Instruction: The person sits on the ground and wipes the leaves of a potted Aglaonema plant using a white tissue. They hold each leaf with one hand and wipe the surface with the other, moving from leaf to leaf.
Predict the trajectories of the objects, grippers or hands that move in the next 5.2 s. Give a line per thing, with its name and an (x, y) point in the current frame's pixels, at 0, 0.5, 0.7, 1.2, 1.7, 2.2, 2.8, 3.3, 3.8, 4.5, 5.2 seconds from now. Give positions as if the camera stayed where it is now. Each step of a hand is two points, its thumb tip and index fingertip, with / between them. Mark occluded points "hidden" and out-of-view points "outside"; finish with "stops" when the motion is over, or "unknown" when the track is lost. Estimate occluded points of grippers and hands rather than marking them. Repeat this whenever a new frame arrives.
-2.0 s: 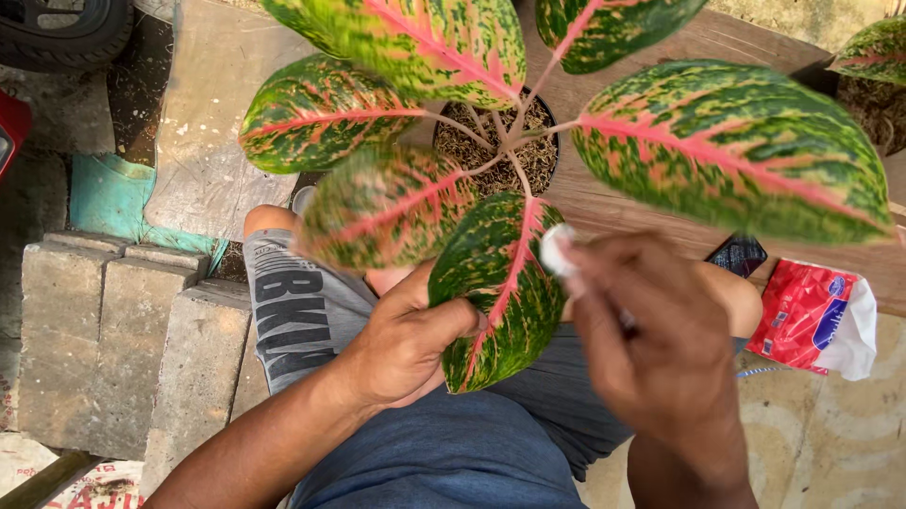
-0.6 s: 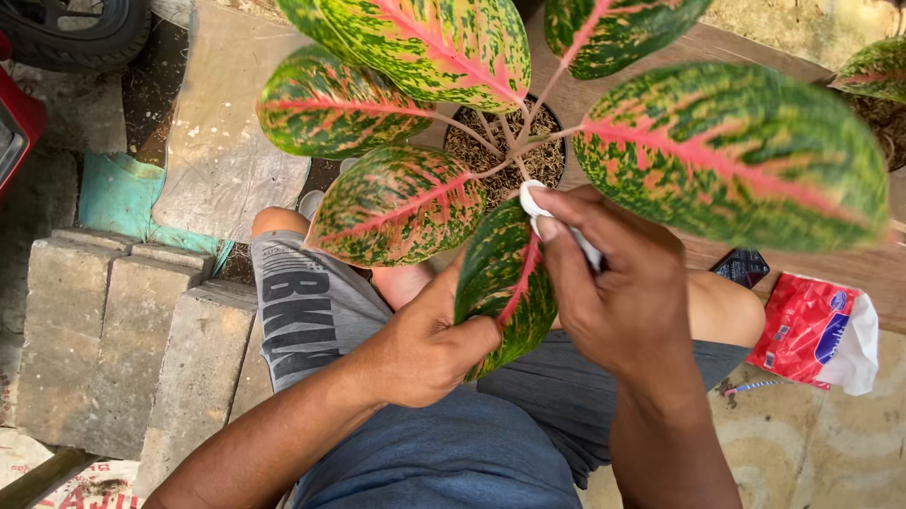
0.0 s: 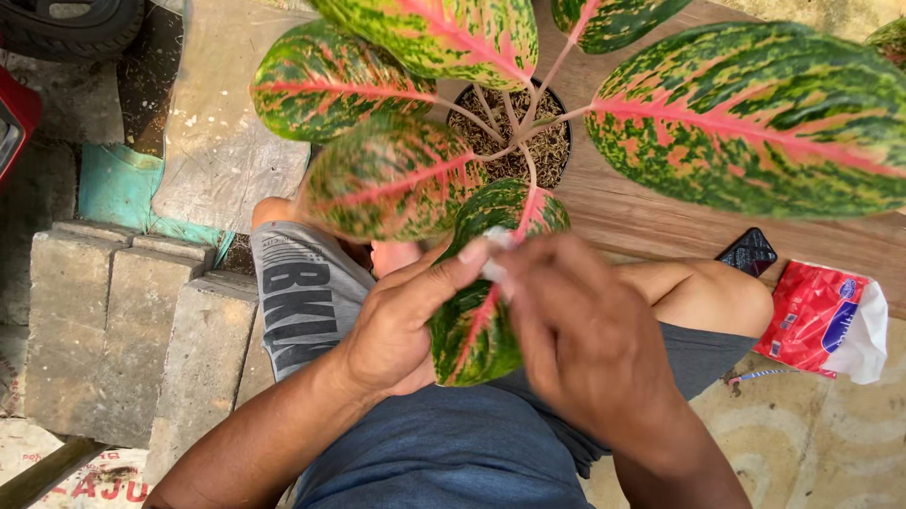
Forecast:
potted Aglaonema plant with pink-veined leaves: (510, 133) (499, 137) (505, 133) (502, 132) (501, 139) (503, 134) (500, 132) (491, 132) (499, 132) stops
white tissue wad: (495, 252) (526, 216) (491, 275) (538, 217) (437, 294) (479, 273) (494, 297) (487, 330) (572, 197) (524, 201) (532, 206)
left hand: (465, 251)/(508, 231) (456, 244)/(512, 233) (447, 229)/(481, 202) (453, 226)/(512, 210) (422, 203)/(469, 193) (463, 219)/(512, 237) (457, 213)/(516, 204) (451, 220)/(520, 225) (460, 221)/(518, 205) (452, 253)/(485, 227) (442, 268)/(466, 248)
right hand: (514, 291)/(498, 253) (541, 262)/(530, 222) (498, 308)/(484, 263) (547, 242)/(538, 204) (468, 336)/(446, 293) (494, 299)/(476, 269) (502, 330)/(482, 293) (498, 342)/(470, 315) (585, 215)/(574, 174) (560, 228)/(534, 202) (580, 242)/(549, 213)

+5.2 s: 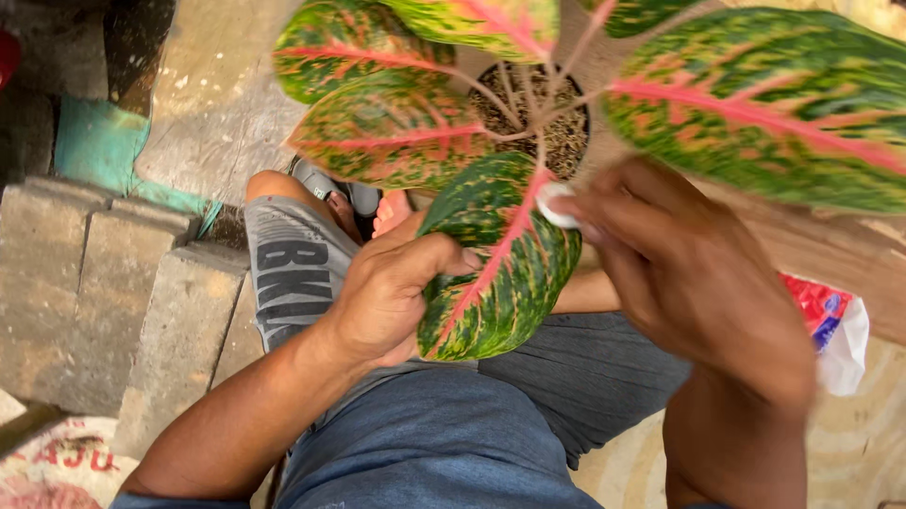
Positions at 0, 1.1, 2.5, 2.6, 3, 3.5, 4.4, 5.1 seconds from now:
white tissue wad: (556, 204) (548, 156) (540, 172) (511, 220) (517, 216) (444, 272) (468, 317) (655, 283)
left hand: (454, 261)/(480, 242) (476, 265)/(512, 233) (496, 264)/(540, 241) (486, 291)/(520, 256) (493, 314)/(493, 312) (436, 188)/(493, 195) (490, 213)/(507, 143) (461, 241)/(469, 219)
right hand: (602, 243)/(575, 212) (597, 209)/(582, 180) (547, 204)/(539, 175) (546, 231)/(536, 196) (541, 241)/(520, 208) (484, 313)/(459, 274) (480, 345)/(466, 309) (679, 308)/(669, 272)

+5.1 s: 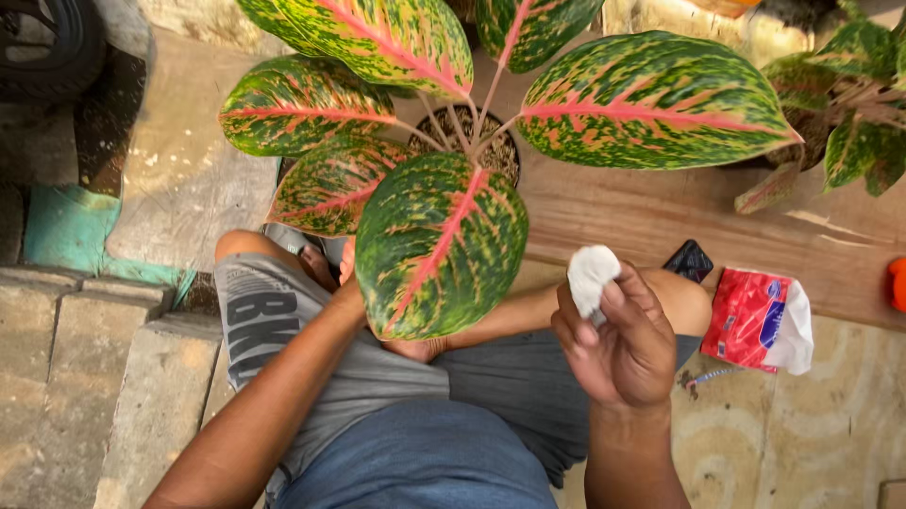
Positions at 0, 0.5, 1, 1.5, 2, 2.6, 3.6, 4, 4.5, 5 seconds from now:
potted Aglaonema plant with pink-veined leaves: (466, 150) (464, 157) (471, 185) (468, 205) (464, 198) (475, 194) (482, 190) (478, 185) (496, 166) (478, 161)
white tissue wad: (592, 279) (545, 239) hidden hidden hidden hidden hidden hidden (672, 301) (522, 220)
left hand: (431, 268)/(438, 247) (433, 270)/(440, 243) (401, 199)/(410, 166) (421, 204)/(436, 171) (396, 282)/(401, 242) (419, 214)/(420, 171) (425, 236)/(390, 179) (415, 236)/(414, 207) (498, 272)/(511, 223) (500, 303)/(508, 232)
right hand: (615, 298)/(602, 267) (553, 247)/(547, 235) (538, 259)/(535, 246) (537, 270)/(536, 257) (543, 254)/(543, 241) (502, 270)/(501, 254) (519, 263)/(520, 246) (532, 306)/(529, 284) (671, 318)/(682, 289) (529, 266)/(520, 234)

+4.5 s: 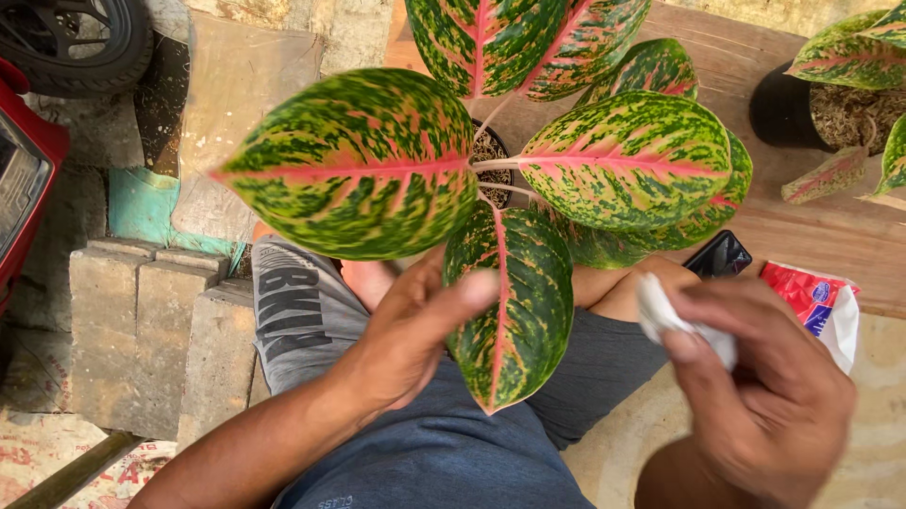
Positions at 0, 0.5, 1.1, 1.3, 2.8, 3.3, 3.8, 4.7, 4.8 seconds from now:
potted Aglaonema plant with pink-veined leaves: (481, 170) (472, 158) (482, 171) (494, 169) (502, 175) (491, 175) stops
white tissue wad: (671, 320) (512, 225) (507, 265) (504, 226) (496, 250) (521, 234) (559, 270) (505, 344) (532, 266)
left hand: (478, 286)/(498, 230) (491, 309)/(504, 233) (490, 316)/(517, 250) (485, 321)/(507, 241) (488, 319)/(515, 246) (483, 315)/(519, 257) (476, 317)/(506, 239) (465, 271)/(501, 248) (470, 287)/(505, 252)
right hand: (670, 337)/(683, 308) (519, 275)/(509, 241) (514, 294)/(500, 256) (512, 261)/(501, 221) (512, 281)/(493, 248) (570, 272)/(525, 244) (577, 277)/(533, 244) (534, 377)/(499, 340) (554, 294)/(525, 255)

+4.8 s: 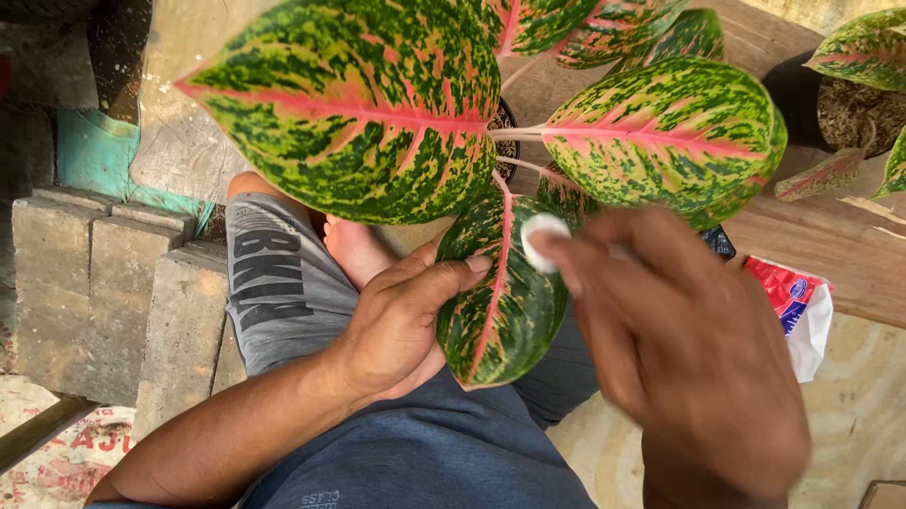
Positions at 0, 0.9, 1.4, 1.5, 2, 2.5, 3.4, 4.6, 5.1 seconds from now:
potted Aglaonema plant with pink-veined leaves: (493, 141) (491, 137) (468, 137) (471, 133) (486, 141) (483, 141) (487, 135) (478, 130) (488, 129)
white tissue wad: (544, 242) (515, 204) (482, 313) (456, 420) (486, 262) (478, 272) (576, 215) (478, 254) (511, 190)
left hand: (467, 263)/(505, 227) (462, 250)/(518, 217) (457, 224)/(513, 190) (462, 226)/(517, 195) (469, 228)/(532, 220) (453, 216)/(511, 205) (461, 257)/(502, 214) (471, 301)/(502, 219) (471, 308)/(502, 203)
right hand: (564, 274)/(537, 228) (544, 251)/(524, 206) (506, 379)/(480, 332) (511, 435)/(469, 393) (511, 302)/(497, 272) (505, 315)/(489, 284) (613, 264)/(594, 229) (509, 272)/(487, 239) (503, 220)/(482, 174)

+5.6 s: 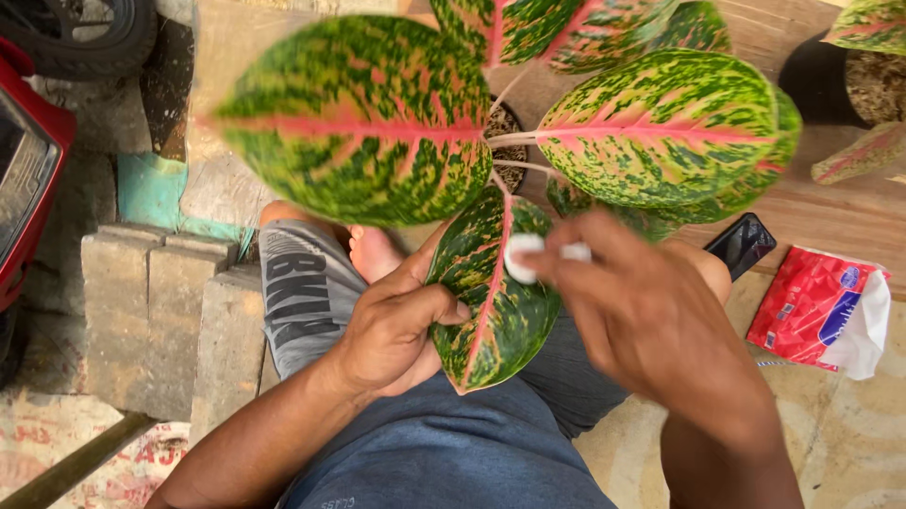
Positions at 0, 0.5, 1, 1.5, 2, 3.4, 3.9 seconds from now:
potted Aglaonema plant with pink-veined leaves: (490, 147) (481, 153) (488, 158) (491, 173) (475, 185) (465, 177) (468, 180)
white tissue wad: (525, 257) (526, 336) (686, 378) (749, 332) (845, 345) (472, 283) (489, 269)
left hand: (453, 316)/(488, 222) (454, 311)/(482, 216) (356, 175)/(362, 148) (404, 182)/(417, 176) (445, 258)/(474, 276) (467, 357)/(482, 229) (469, 362)/(491, 232)
right hand: (571, 301)/(536, 274) (568, 367)/(545, 345) (719, 400)/(706, 376) (778, 361)/(769, 336) (835, 365)/(877, 313) (490, 320)/(482, 294) (517, 296)/(510, 260)

